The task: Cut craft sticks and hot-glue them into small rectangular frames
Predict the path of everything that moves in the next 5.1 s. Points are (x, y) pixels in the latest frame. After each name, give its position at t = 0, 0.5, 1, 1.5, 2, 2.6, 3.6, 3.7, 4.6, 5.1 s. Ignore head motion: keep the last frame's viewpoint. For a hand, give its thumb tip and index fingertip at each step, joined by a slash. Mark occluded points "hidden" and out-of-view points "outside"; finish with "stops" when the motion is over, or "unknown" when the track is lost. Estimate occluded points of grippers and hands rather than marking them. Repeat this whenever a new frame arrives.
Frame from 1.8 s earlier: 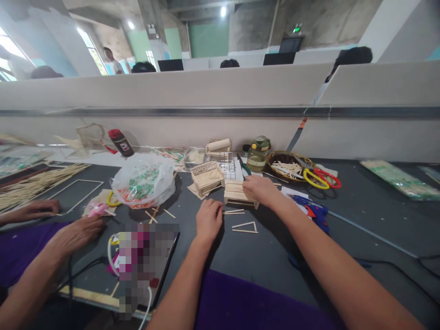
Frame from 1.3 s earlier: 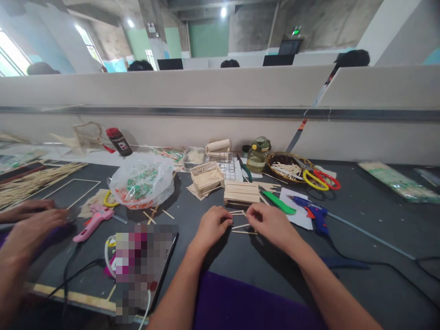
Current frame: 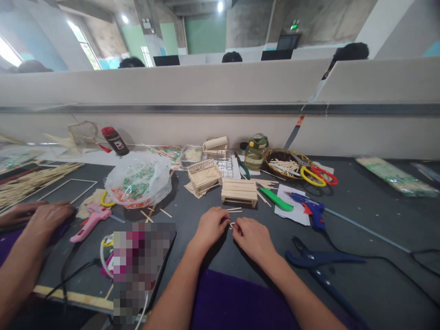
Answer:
long thin wooden stick: (233, 224) (233, 223) (233, 220) (234, 219) (235, 219) (237, 219) (243, 218) stops
long thin wooden stick: (232, 228) (232, 228) hidden hidden hidden (235, 229) (242, 231) stops
right hand: (238, 227)/(238, 232) (238, 226)/(239, 231) (237, 224)/(238, 229) (236, 226)/(229, 225) (238, 227)/(231, 225) (243, 228)/(242, 230) (254, 233)/(255, 237) (255, 231)/(255, 236) (252, 236)/(253, 238) (253, 232)/(254, 236)

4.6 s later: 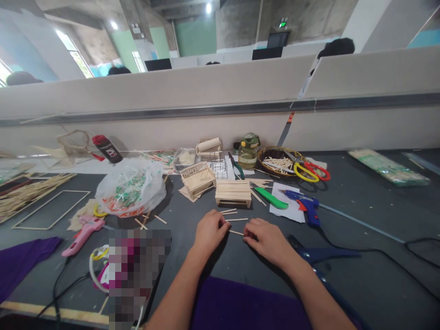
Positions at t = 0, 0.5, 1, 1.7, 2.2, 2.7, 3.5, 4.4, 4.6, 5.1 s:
left hand: (228, 224)/(224, 227) (225, 224)/(224, 228) (224, 223)/(223, 229) (224, 224)/(223, 229) (224, 224)/(223, 229) (225, 222)/(224, 227) (239, 230)/(237, 230) stops
right hand: (247, 238)/(248, 239) (248, 234)/(249, 237) (249, 232)/(251, 236) (248, 229)/(249, 234) (248, 228)/(249, 232) (261, 218)/(259, 221) (248, 220)/(254, 226) (252, 217)/(256, 225) (248, 220)/(252, 227) (250, 220)/(252, 227)

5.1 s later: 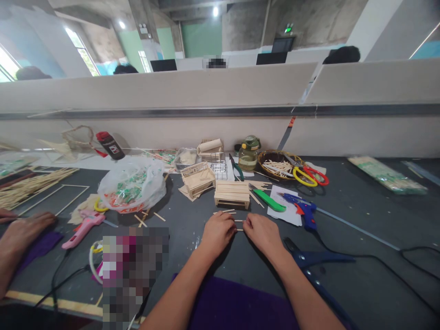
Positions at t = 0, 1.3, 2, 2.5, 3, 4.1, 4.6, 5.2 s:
left hand: (236, 229)/(236, 232) (236, 230)/(235, 231) (237, 229)/(236, 231) (236, 230)/(236, 231) (236, 230)/(236, 231) (234, 224)/(235, 228) (219, 219)/(221, 221) (217, 222)/(224, 223)

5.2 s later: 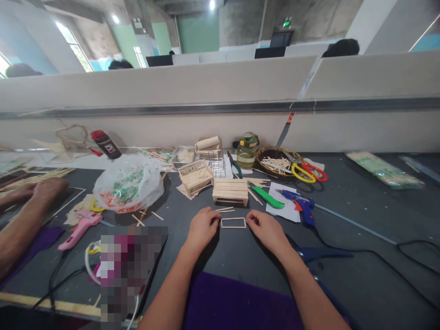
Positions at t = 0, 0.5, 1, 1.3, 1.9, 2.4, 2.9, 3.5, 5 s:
left hand: (216, 220)/(223, 221) (215, 220)/(222, 221) (215, 220)/(222, 220) (215, 220)/(222, 221) (215, 220)/(221, 221) (216, 219)/(223, 220) (236, 232)/(237, 229) (236, 229)/(236, 229) (236, 227)/(237, 228)
right hand: (250, 220)/(248, 224) (250, 220)/(247, 223) (248, 218)/(245, 221) (236, 225)/(229, 225) (235, 225)/(228, 222) (237, 224)/(229, 221) (255, 220)/(250, 220) (251, 222)/(245, 223) (253, 224)/(247, 227)

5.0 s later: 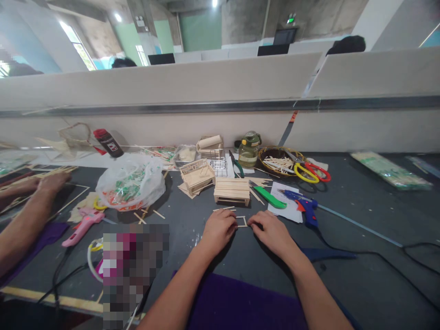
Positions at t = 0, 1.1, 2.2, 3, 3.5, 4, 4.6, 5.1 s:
blue hot glue gun: (306, 204) (306, 204) (306, 204) (306, 204) (306, 204) (295, 209) (278, 215) (272, 218)
left hand: (237, 227)/(238, 228) (236, 228)/(241, 219) (236, 229)/(239, 222) stops
right hand: (254, 223)/(248, 226) (256, 219)/(248, 218) (271, 229)/(264, 221) (337, 272)/(316, 246) (328, 222)/(327, 225) unknown

